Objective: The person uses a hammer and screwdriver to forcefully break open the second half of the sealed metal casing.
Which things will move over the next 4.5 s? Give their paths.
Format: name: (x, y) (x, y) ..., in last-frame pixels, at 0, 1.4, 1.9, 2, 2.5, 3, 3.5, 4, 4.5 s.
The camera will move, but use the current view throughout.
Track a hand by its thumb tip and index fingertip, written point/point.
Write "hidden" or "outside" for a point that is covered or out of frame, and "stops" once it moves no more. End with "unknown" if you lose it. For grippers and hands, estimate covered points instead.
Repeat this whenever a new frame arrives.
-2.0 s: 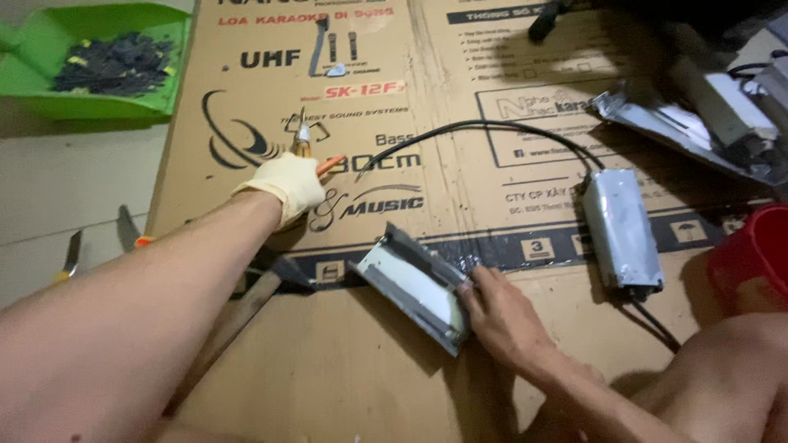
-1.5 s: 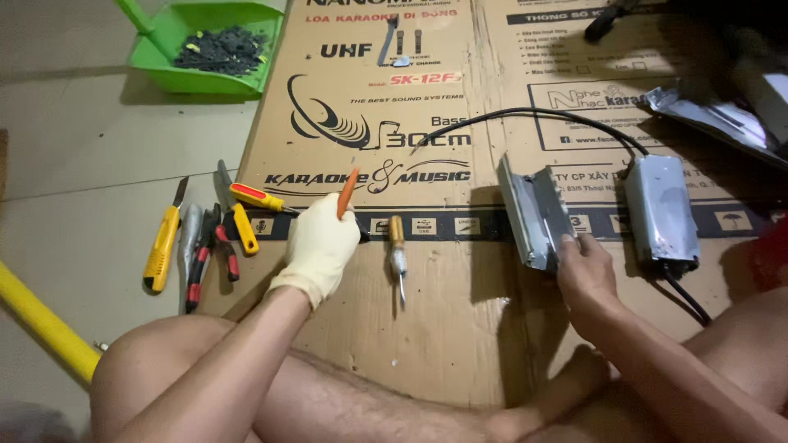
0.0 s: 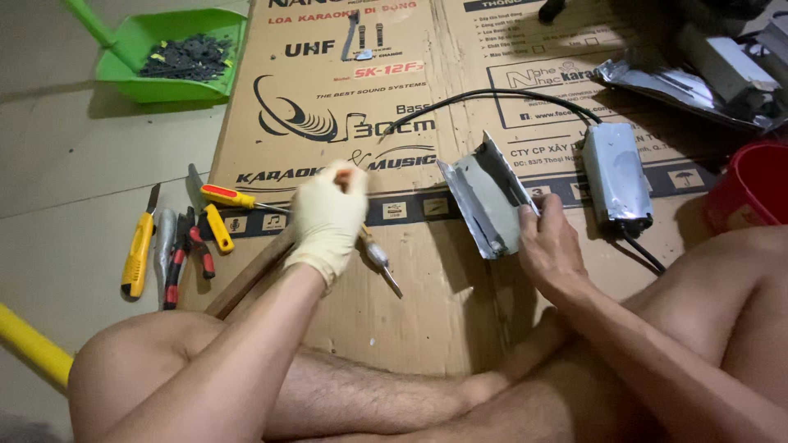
open metal casing half: (488, 199) (453, 236) (427, 255) (428, 256) (425, 254) (419, 263) (422, 263) (417, 290) (417, 290)
yellow and red screwdriver: (241, 201) (241, 201) (241, 201) (209, 211) (341, 193) (341, 311) (364, 309) (381, 301) (352, 305)
left hand: (367, 179)/(369, 193) (292, 218)/(296, 210) (269, 247)/(262, 240) (271, 242)/(272, 239) (399, 236)/(399, 223) (406, 298)/(397, 303) (410, 300)/(406, 296) (422, 299)/(414, 291) (379, 266)/(404, 224)
right hand: (527, 215)/(528, 214) (470, 272)/(480, 251) (467, 278)/(468, 271) (465, 279)/(467, 271) (451, 295)/(457, 262) (451, 316)/(451, 261) (450, 316)/(448, 261) (388, 274)/(395, 254) (372, 299)/(381, 274)

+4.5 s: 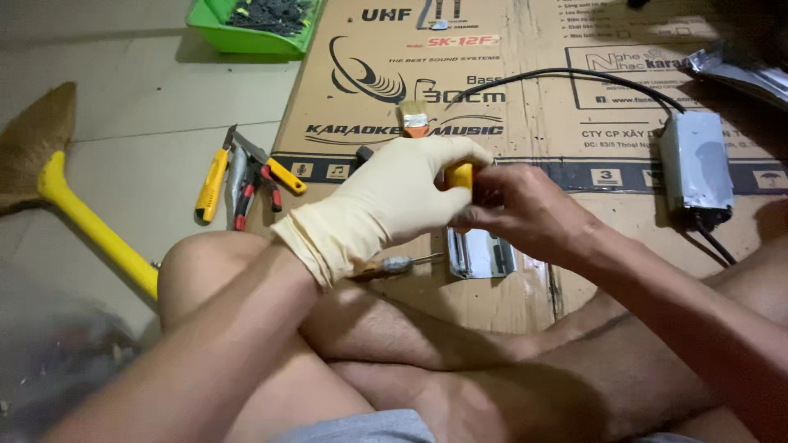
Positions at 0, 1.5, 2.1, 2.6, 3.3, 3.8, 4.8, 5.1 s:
open metal casing half: (479, 240) (488, 212) (486, 212) (489, 211) (490, 212) (491, 212) (496, 240) (494, 251)
yellow and red screwdriver: (459, 197) hidden (461, 296) (499, 282) (495, 281) (507, 267) (499, 213) (520, 200)
left hand: (460, 196)/(489, 160) (455, 290)/(457, 281) (480, 286)/(467, 300) (464, 263)/(448, 263) (459, 263)/(451, 280) (463, 225)/(447, 248) (524, 210)/(510, 191) (547, 206)/(519, 187)
right hand: (444, 232)/(452, 214) (515, 239)/(517, 224) (516, 236)/(516, 226) (519, 238)/(519, 227) (520, 241)/(520, 231) (520, 239)/(519, 230) (512, 219)/(521, 231) (508, 263)/(509, 258)

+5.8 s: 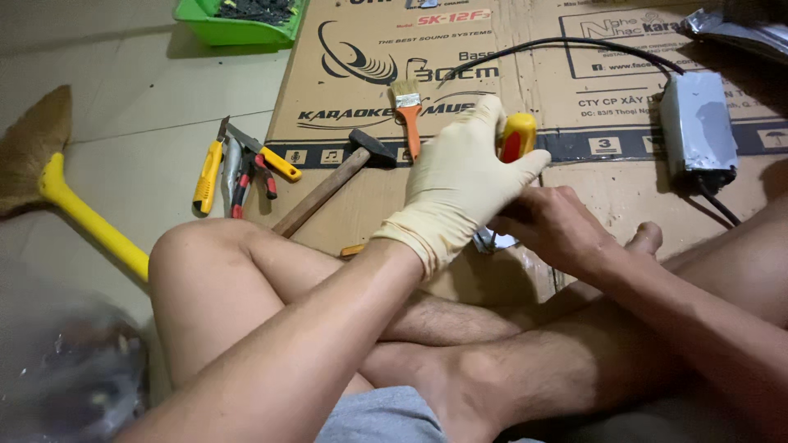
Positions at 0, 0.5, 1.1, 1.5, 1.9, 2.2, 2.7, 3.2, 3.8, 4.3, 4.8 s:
open metal casing half: (491, 234) (497, 236) (495, 239) (495, 237) (494, 238) (496, 231) (497, 233) (501, 238) (484, 193) stops
yellow and red screwdriver: (512, 154) (529, 163) (521, 165) (528, 167) (522, 166) (511, 159) (523, 163) (511, 167) (513, 179) (522, 170) (504, 177)
left hand: (539, 166)/(509, 141) (557, 188)/(542, 153) (551, 191)/(513, 169) (548, 203)/(521, 170) (552, 188)/(525, 181) (545, 181)/(506, 168) (544, 196)/(505, 180) (551, 189)/(516, 176) (538, 214)/(524, 183) (542, 203)/(527, 193) (529, 205)/(514, 199)

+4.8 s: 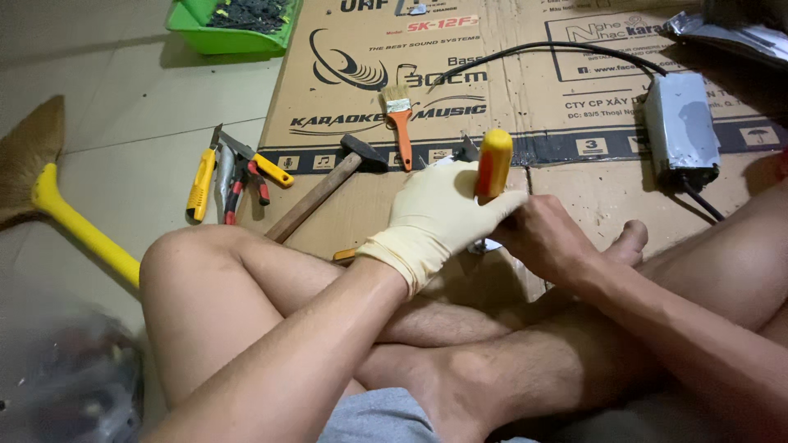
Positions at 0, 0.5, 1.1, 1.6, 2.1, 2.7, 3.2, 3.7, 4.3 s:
yellow and red screwdriver: (491, 178) (491, 180) (489, 177) (491, 178) (418, 145) (384, 180) (391, 187) (416, 204) (416, 204)
left hand: (516, 205)/(501, 200) (491, 216)/(492, 198) (496, 214)/(488, 206) (490, 216)/(492, 205) (445, 185)/(439, 177) (410, 219)/(406, 216) (411, 229)/(409, 227) (440, 234)/(447, 243) (473, 255)/(470, 259)
right hand: (488, 231)/(494, 232) (481, 236)/(491, 230) (486, 236)/(487, 236) (491, 233)/(483, 230) (517, 224)/(511, 219) (512, 237)/(516, 235) (497, 222)/(493, 211) (476, 249)/(469, 242) (468, 259)/(464, 253)

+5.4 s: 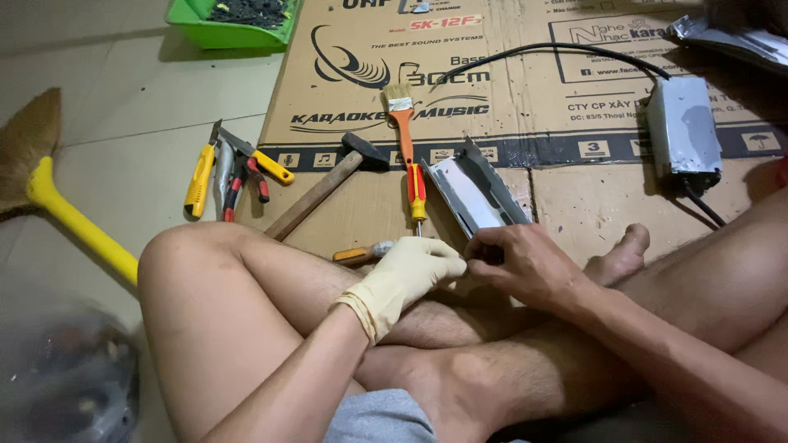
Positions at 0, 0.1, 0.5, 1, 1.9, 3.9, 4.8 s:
red plastic bucket: (783, 174) (783, 174) (783, 174) (783, 174) hidden hidden (730, 126)
left hand: (465, 276)/(463, 267) (465, 274)/(464, 268) (460, 263)/(461, 271) (465, 263)/(462, 267) (461, 267)/(462, 265) (443, 260)/(459, 258) (441, 245)/(448, 256)

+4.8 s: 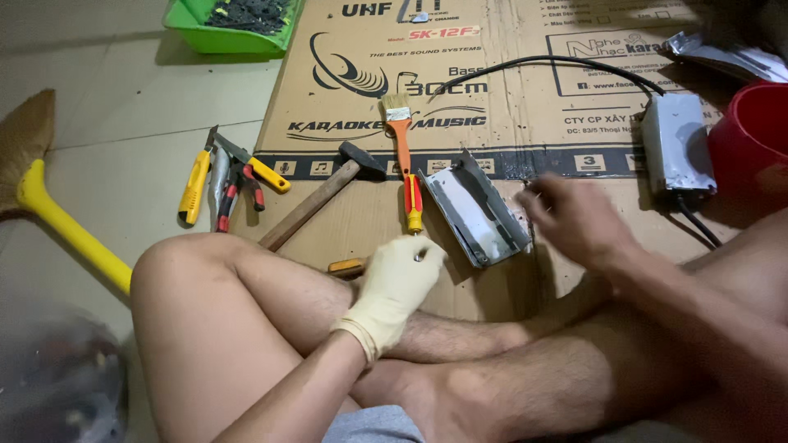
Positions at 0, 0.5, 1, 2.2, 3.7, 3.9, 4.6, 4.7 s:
yellow and red screwdriver: (414, 215) (414, 215) (396, 210) (394, 218) stops
left hand: (438, 255)/(446, 266) (393, 269)/(397, 271) (396, 256)/(399, 260) (465, 257)/(466, 269) (431, 257)/(436, 263) (435, 258)/(438, 263) (436, 254)/(438, 257) (436, 249)/(438, 249)
right hand: (521, 204)/(524, 205) (507, 242)/(515, 239) (514, 239)/(526, 225) (480, 260)/(482, 260) (450, 273)/(451, 262) (453, 271)/(455, 262) (453, 271)/(450, 266) (454, 265)/(453, 259)

